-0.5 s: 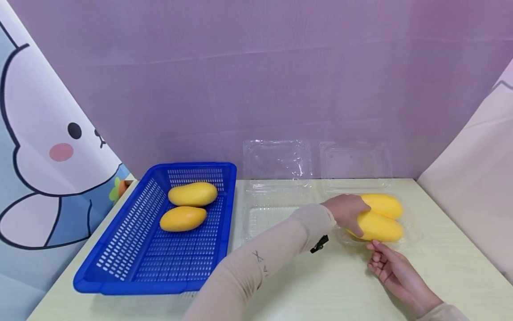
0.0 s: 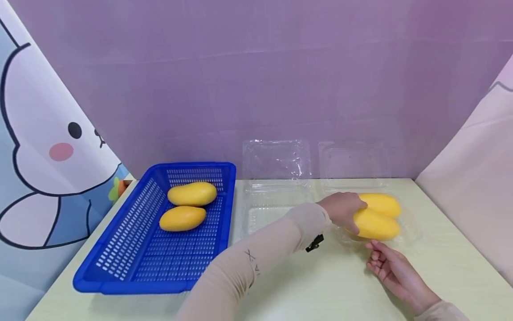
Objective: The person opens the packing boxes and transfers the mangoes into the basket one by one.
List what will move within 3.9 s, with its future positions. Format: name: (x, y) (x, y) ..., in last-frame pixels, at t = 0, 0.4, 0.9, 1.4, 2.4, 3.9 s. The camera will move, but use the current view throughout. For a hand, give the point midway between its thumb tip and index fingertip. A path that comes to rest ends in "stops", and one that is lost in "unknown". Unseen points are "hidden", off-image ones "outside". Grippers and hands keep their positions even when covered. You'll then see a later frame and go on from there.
large yellow mango: (372, 226) (370, 225) (368, 223) (364, 215) (332, 203) (257, 191)
left hand: (361, 223) (361, 222) (358, 221) (353, 214) (317, 202) (245, 195)

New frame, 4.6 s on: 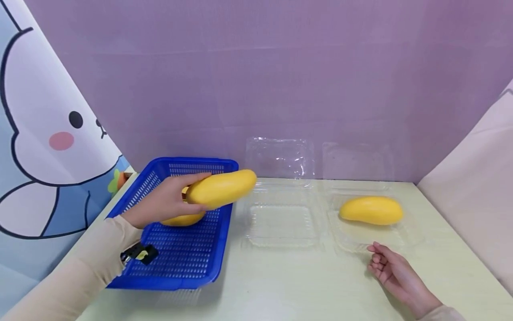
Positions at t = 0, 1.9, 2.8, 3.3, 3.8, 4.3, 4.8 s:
large yellow mango: (221, 189) (189, 227) (189, 231) (190, 235) (189, 239) stops
left hand: (209, 192) (180, 225) (178, 234) (177, 233) (188, 211) (221, 195) unknown

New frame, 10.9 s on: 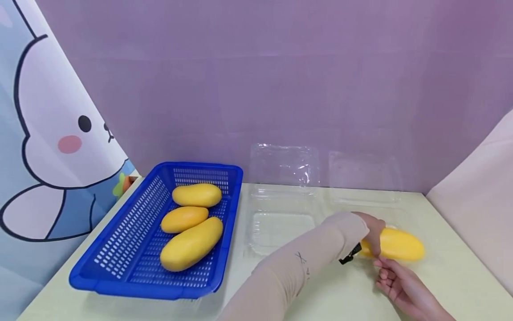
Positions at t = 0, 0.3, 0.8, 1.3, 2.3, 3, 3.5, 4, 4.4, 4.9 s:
large yellow mango: (392, 245) (389, 244) (385, 230) (372, 220) (314, 207) (270, 203) (242, 204) (211, 208) (193, 209) (187, 215)
left hand: (378, 247) (377, 244) (377, 228) (362, 217) (305, 205) (263, 203) (235, 205) (205, 210) (188, 210) (180, 214)

